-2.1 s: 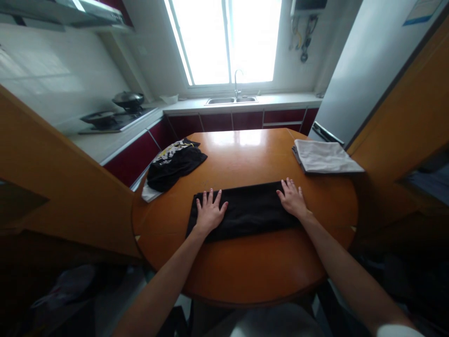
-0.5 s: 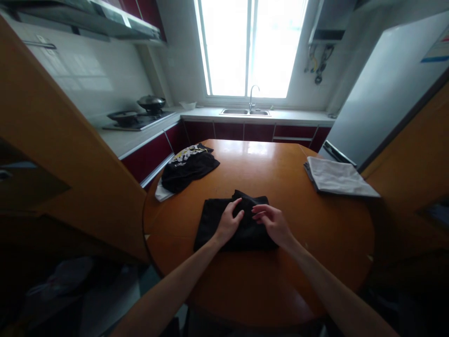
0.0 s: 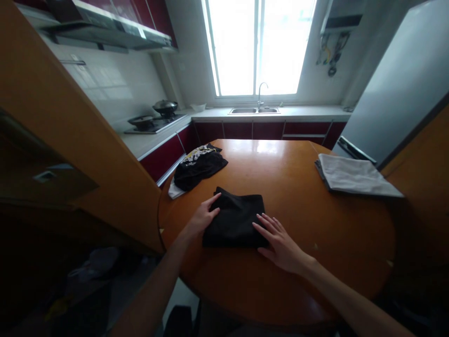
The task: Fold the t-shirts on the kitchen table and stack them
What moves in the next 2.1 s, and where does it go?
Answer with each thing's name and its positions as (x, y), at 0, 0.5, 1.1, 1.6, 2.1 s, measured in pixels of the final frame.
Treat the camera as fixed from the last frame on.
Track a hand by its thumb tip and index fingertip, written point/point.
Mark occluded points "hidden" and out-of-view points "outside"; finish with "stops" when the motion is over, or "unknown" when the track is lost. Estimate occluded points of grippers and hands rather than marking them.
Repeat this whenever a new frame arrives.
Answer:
left hand: (224, 208)/(223, 193) (216, 213)/(219, 202) (230, 215)/(229, 199) stops
right hand: (262, 247)/(253, 224) (274, 249)/(251, 230) (245, 222)/(246, 204) (244, 208)/(246, 194) (243, 228)/(244, 210)

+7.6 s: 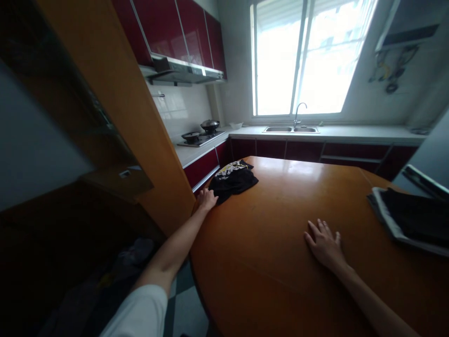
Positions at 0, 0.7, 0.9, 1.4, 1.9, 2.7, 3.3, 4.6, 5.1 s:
black t-shirt with white and yellow print: (233, 180) (278, 192) (289, 198) (284, 195) (304, 249) (325, 285) (328, 279) (310, 143) (299, 173)
left hand: (218, 195)/(216, 191) (314, 210)/(320, 204) (273, 200)/(279, 194) (235, 197)/(236, 193) (266, 213)/(264, 213) (298, 276)/(312, 280) (288, 241)/(292, 224) (269, 107)/(275, 107) (259, 183)/(260, 172)

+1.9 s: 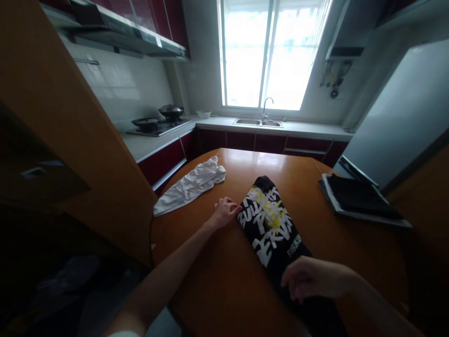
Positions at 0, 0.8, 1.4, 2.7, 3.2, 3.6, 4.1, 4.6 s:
black t-shirt with white and yellow print: (275, 236) (291, 262) (293, 257) (278, 137) (268, 165) (265, 186) stops
left hand: (238, 207)/(236, 206) (270, 261)/(281, 261) (261, 230)/(263, 214) (240, 97)/(246, 97) (231, 176)/(232, 166) (218, 202)/(218, 188) (241, 201)/(241, 195) (245, 202)/(247, 197)
right hand: (292, 284)/(284, 280) (268, 214)/(261, 209) (319, 239)/(315, 224) (349, 92)/(342, 98) (307, 178)/(304, 177) (306, 202)/(308, 209) (304, 201)/(302, 202) (288, 215)/(284, 210)

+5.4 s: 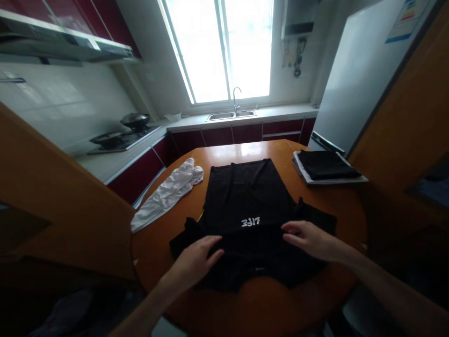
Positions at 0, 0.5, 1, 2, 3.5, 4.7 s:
black t-shirt with white and yellow print: (250, 217) (250, 221) (249, 221) (251, 213) (248, 203) (251, 210)
left hand: (220, 248)/(223, 235) (210, 172)/(209, 171) (217, 161)/(212, 163) (223, 164)/(223, 162) (243, 260)/(247, 245) (234, 265)/(239, 265)
right hand: (284, 235)/(280, 229) (273, 164)/(272, 165) (268, 151)/(270, 151) (263, 157)/(264, 156) (270, 250)/(265, 244) (285, 255)/(286, 263)

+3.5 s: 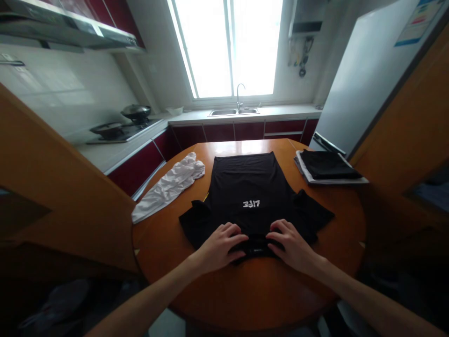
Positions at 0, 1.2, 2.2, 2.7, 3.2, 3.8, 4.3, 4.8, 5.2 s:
black t-shirt with white and yellow print: (250, 199) (253, 207) stops
left hand: (244, 254)/(249, 240) (235, 258)/(240, 259) (246, 182)/(243, 175) (244, 184)/(244, 176) (245, 183)/(243, 176) (244, 184)/(243, 176) (235, 179)/(230, 174) stops
right hand: (271, 245)/(266, 240) (286, 251)/(286, 259) (246, 181)/(247, 173) (244, 183)/(246, 175) (251, 171)/(251, 166) (243, 163)/(246, 158) (250, 158)/(253, 155) (269, 160)/(272, 158) (268, 165)/(274, 161)

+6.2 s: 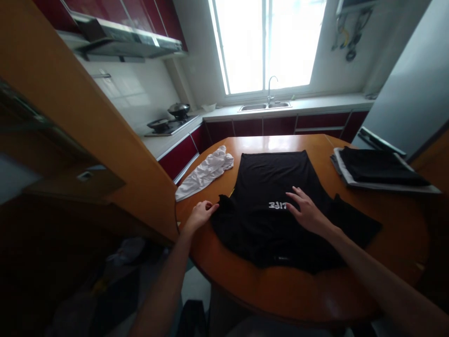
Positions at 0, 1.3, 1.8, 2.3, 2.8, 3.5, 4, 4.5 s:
left hand: (217, 205)/(212, 207) (254, 210)/(255, 196) (257, 211)/(259, 199) (256, 211)/(259, 199) (256, 209)/(259, 201) (256, 211)/(258, 214) (256, 210)/(258, 214) (260, 225)/(258, 220)
right hand: (286, 203)/(285, 193) (313, 194)/(309, 191) (366, 219)/(370, 218) (302, 216)/(299, 209) (320, 206)/(317, 207) (297, 222)/(298, 225) (301, 199)/(300, 189) (308, 196)/(307, 198)

